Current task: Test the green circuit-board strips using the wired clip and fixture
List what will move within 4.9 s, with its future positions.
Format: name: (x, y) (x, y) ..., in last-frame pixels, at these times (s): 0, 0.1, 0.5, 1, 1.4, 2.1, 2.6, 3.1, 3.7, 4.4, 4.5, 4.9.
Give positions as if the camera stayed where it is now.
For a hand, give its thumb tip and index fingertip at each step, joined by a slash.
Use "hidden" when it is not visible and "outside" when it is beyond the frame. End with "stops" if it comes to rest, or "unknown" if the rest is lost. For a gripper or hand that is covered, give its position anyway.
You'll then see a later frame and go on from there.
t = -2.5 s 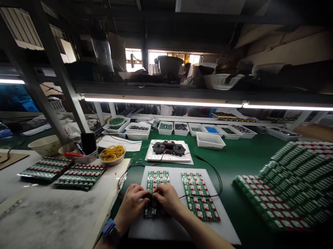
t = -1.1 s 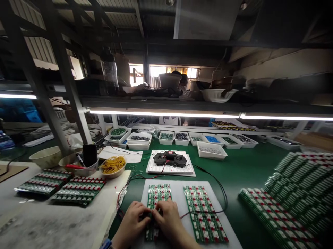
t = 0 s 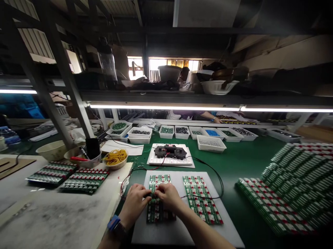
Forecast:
left hand: (150, 197)/(153, 193) (150, 197)/(153, 192) (151, 197)/(153, 192) (150, 198)/(154, 195) (149, 198)/(152, 197) (150, 198)/(154, 195) (150, 198)/(154, 195) (150, 192)/(154, 187) stops
right hand: (157, 193)/(155, 196) (157, 192)/(155, 194) (158, 193)/(155, 194) (158, 192)/(156, 195) (153, 192)/(155, 194) (157, 191)/(155, 194) (158, 192)/(156, 195) (158, 188)/(155, 191) (158, 186)/(156, 188) (158, 186)/(156, 190) (158, 186)/(156, 189) (154, 185)/(156, 188)

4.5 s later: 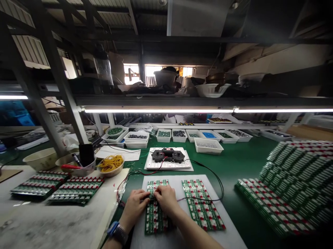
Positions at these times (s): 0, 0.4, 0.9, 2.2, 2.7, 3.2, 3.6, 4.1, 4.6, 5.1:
left hand: (149, 197)/(151, 192) (149, 197)/(152, 192) (150, 196)/(152, 194) (148, 166)/(149, 166) (148, 166)/(150, 166) (152, 194)/(153, 192) stops
right hand: (156, 191)/(154, 194) (152, 190)/(154, 193) (155, 190)/(154, 194) (188, 168)/(186, 169) (184, 169)/(181, 168) (155, 190)/(154, 193) stops

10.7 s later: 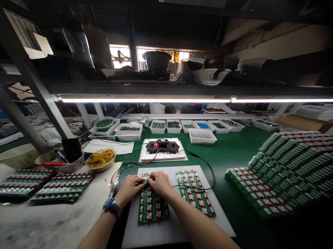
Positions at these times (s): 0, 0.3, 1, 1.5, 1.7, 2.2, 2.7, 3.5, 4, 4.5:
small green test clip with wires: (146, 182) (146, 181) (146, 177) (146, 178) (145, 178) (145, 178) (145, 178) (146, 175) stops
left hand: (144, 184)/(146, 181) (144, 184)/(146, 181) (144, 179)/(146, 176) (144, 179)/(147, 177) (143, 179)/(147, 178) (144, 180)/(147, 177) (144, 180)/(147, 177) (143, 176)/(145, 172) stops
right hand: (149, 178)/(149, 181) (149, 179)/(148, 181) (149, 175)/(148, 176) (149, 173)/(148, 177) (145, 174)/(148, 177) (148, 173)/(149, 177) (148, 173)/(149, 177) (149, 171)/(148, 174) stops

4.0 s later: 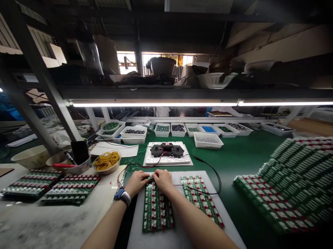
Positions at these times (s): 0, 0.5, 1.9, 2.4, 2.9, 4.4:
small green test clip with wires: (151, 178) (151, 179) (150, 178) (150, 178) (151, 178) (154, 169)
left hand: (148, 180)/(151, 177) (148, 180)/(151, 178) (148, 180)/(152, 178) (149, 180)/(152, 178) (149, 179)/(151, 178) (155, 210)/(151, 193)
right hand: (154, 174)/(153, 177) (155, 174)/(154, 177) (153, 173)/(154, 177) (153, 173)/(154, 177) (154, 174)/(153, 177) (203, 204)/(206, 191)

